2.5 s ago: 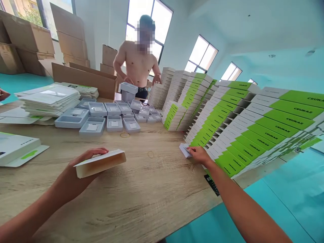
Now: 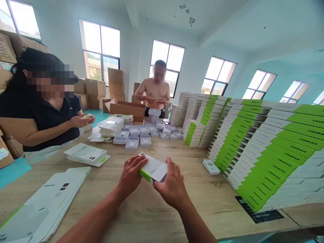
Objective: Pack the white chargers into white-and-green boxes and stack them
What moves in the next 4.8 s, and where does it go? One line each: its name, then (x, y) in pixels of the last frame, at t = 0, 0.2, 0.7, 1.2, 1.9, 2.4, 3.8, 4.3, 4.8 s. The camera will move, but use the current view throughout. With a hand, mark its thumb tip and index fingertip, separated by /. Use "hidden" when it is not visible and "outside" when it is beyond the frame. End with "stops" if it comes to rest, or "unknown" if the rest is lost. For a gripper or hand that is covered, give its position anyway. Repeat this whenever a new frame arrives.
white-and-green box: (151, 168) (153, 170) (160, 217) (163, 228) (162, 229) (161, 225) (196, 120) stops
white-and-green box: hidden hidden hidden hidden (88, 146) (88, 146) (88, 146) (88, 146) (126, 138)
plastic tray with white charger: (161, 178) (155, 171) (168, 205) hidden hidden hidden hidden hidden hidden
left hand: (142, 169)/(149, 160) (149, 179)/(153, 168) (151, 221)/(152, 196) (147, 231)/(157, 228) (158, 227)/(165, 221) (155, 242)/(155, 216) (179, 195)/(179, 191) unknown
right hand: (156, 182)/(166, 155) (160, 187)/(174, 158) (176, 222)/(174, 204) (187, 235)/(184, 232) (178, 226)/(175, 224) (182, 235)/(177, 235) (150, 148)/(148, 144) (106, 159)/(110, 146) (135, 152)/(140, 133)

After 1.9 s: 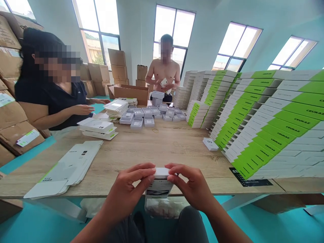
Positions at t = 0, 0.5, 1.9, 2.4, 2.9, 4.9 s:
white-and-green box: (159, 182) (159, 181) (201, 100) stops
white-and-green box: (96, 125) (96, 125) (96, 125) (96, 125) (129, 116) hidden
left hand: (153, 176)/(159, 172) (153, 188)/(153, 172) (177, 164)/(177, 161) unknown
right hand: (169, 177)/(167, 176) (172, 183)/(168, 182) (152, 128)/(151, 124) (113, 135)/(116, 125) (138, 129)/(141, 112) (186, 148)/(188, 140)

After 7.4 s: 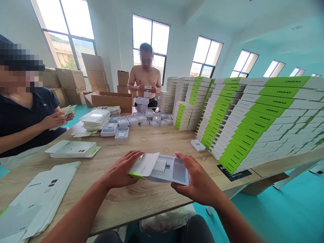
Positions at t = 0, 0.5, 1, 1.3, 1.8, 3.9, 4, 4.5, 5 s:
white-and-green box: (143, 165) (142, 167) (153, 198) (152, 199) (152, 196) (188, 101) stops
white-and-green box: (30, 199) (30, 199) (30, 199) (30, 199) (30, 199) (30, 199) (30, 199) (30, 199) (48, 192)
plastic tray with white charger: (167, 169) (142, 161) (154, 185) hidden hidden hidden hidden hidden hidden
left hand: (135, 175)/(145, 153) (141, 180)/(147, 163) (142, 202)/(144, 184) (132, 202)/(141, 200) (145, 193)/(143, 181) unknown
right hand: (176, 183)/(175, 154) (153, 180)/(163, 150) (167, 198)/(162, 186) (169, 196)/(165, 191) (162, 187)/(159, 183) (180, 106)/(182, 103) (171, 118)/(172, 116) (159, 155)/(159, 155) (151, 162)/(150, 162)

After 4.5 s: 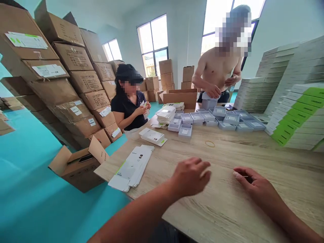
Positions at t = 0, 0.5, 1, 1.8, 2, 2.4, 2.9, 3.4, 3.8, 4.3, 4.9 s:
white-and-green box: (129, 167) (141, 162) (204, 176) (239, 186) (236, 181) (224, 171) (235, 178) (265, 206) (264, 218) outside (264, 239)
left hand: (204, 173)/(204, 166) (142, 159)/(138, 151) (188, 186)/(198, 155) (224, 159)/(224, 164) (221, 158)/(221, 163) (211, 149)/(213, 154) (233, 197)/(223, 156) (219, 206)/(257, 182) (216, 203)/(261, 200) (238, 221)/(255, 219) (227, 230)/outside
right hand: (235, 172)/(233, 170) (223, 177)/(221, 175) (226, 170)/(215, 176) (251, 163)/(230, 165) (252, 162)/(231, 160) (240, 168)/(225, 166) (258, 167)/(228, 161) (312, 195)/(233, 173) (271, 198)/(232, 187) (249, 206)/(260, 235) (267, 228)/(255, 221)

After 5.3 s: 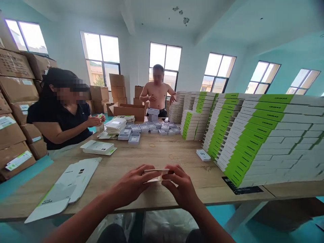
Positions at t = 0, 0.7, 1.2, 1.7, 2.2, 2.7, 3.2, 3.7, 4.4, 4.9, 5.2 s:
white-and-green box: (156, 175) (157, 183) (157, 183) (155, 182) (154, 179) (155, 171) (158, 183) (141, 153) (146, 151) (144, 150) (151, 158)
small white leaflet: (203, 155) (203, 155) (203, 155) (203, 155) (203, 155) (203, 155) (203, 155) (202, 154) (181, 151) hidden hidden
left hand: (150, 182)/(161, 174) (150, 192)/(155, 186) (148, 192)/(153, 183) (148, 191)/(150, 185) (146, 187)/(148, 178) (146, 177)/(147, 167) (150, 169)/(155, 158) (147, 155)/(144, 151) (144, 154)/(143, 148) (139, 156)/(141, 146) (144, 161)/(147, 150)
right hand: (162, 184)/(160, 182) (165, 181)/(166, 179) (167, 185)/(167, 183) (163, 184)/(163, 186) (162, 185)/(159, 177) (162, 180)/(161, 168) (166, 163)/(166, 161) (201, 154)/(202, 155) (181, 147)/(183, 155) (156, 145)/(155, 150) (150, 152)/(152, 156)

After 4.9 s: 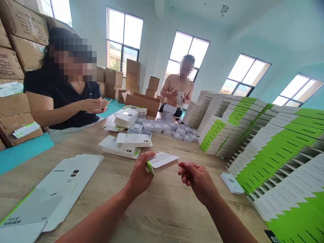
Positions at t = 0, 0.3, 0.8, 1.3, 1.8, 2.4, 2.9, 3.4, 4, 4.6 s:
white-and-green box: (161, 162) (172, 181) (173, 175) (156, 157) (166, 163) (179, 183) outside outside outside outside
plastic tray with white charger: (178, 136) (178, 136) (180, 137) (177, 155) (193, 187) (195, 196) (189, 208) (182, 226) hidden hidden
left hand: (153, 168)/(157, 156) (160, 180)/(168, 166) (161, 176)/(166, 162) (157, 161)/(151, 153) (156, 167)/(161, 156) (164, 180)/(171, 174) outside/(179, 207) outside outside outside
right hand: (182, 162)/(178, 167) (166, 164)/(167, 169) (175, 140)/(177, 137) (185, 157)/(176, 145) (205, 195)/(190, 170) (198, 218)/(204, 181) outside/(225, 220) outside outside outside

